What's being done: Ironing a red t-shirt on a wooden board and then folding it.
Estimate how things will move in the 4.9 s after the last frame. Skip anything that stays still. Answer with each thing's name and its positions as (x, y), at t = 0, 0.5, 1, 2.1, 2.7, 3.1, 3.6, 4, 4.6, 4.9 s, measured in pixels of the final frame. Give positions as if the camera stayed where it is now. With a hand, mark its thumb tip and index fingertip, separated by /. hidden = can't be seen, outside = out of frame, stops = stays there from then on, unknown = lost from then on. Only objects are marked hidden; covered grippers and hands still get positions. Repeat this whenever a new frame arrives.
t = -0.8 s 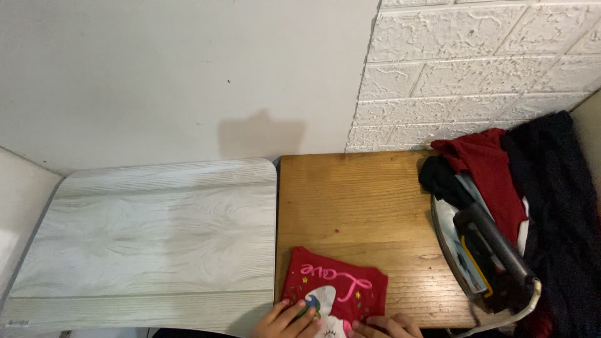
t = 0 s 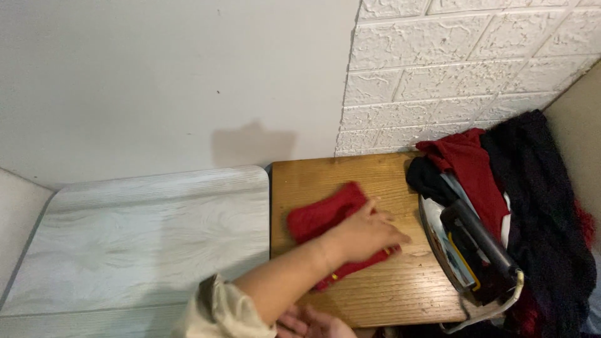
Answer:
red folded t-shirt: (336, 230) (356, 237) (315, 240) (296, 240) (296, 240) (296, 240) (296, 240) (296, 240) (296, 240) (296, 245)
clothes iron with black handle: (468, 248) (468, 248) (468, 248) (329, 238) (324, 204) (332, 263) (348, 273) (364, 255) (427, 233) (445, 241)
left hand: (381, 238)/(396, 237) (316, 259)/(307, 252) (292, 279)/(284, 268) (349, 325)/(336, 287) (345, 328)/(334, 289) (272, 307)/(251, 299) (281, 286)/(278, 278) (294, 287)/(286, 286) (287, 274)/(277, 272) (293, 259)/(279, 253)
right hand: (316, 296)/(296, 297) (391, 252)/(407, 235) (388, 244)/(401, 224) (307, 247)/(323, 222) (296, 209)/(320, 191) (312, 273)/(329, 247) (326, 283)/(350, 262) (343, 260)/(367, 248) (406, 212)/(438, 212) (424, 219)/(457, 214)

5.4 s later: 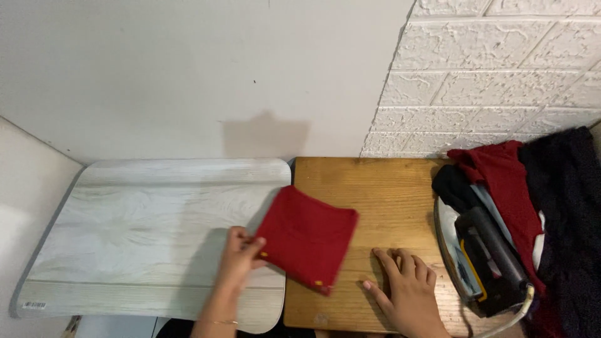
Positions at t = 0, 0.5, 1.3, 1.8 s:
red folded t-shirt: (307, 238) (197, 192) (113, 189) (97, 186)
left hand: (261, 238)/(251, 234) (158, 209)/(146, 210) (147, 204)/(131, 191) (121, 205)/(87, 196)
right hand: (365, 282)/(379, 248) (364, 283)/(379, 249) (363, 284)/(378, 250) (495, 285)/(502, 285)

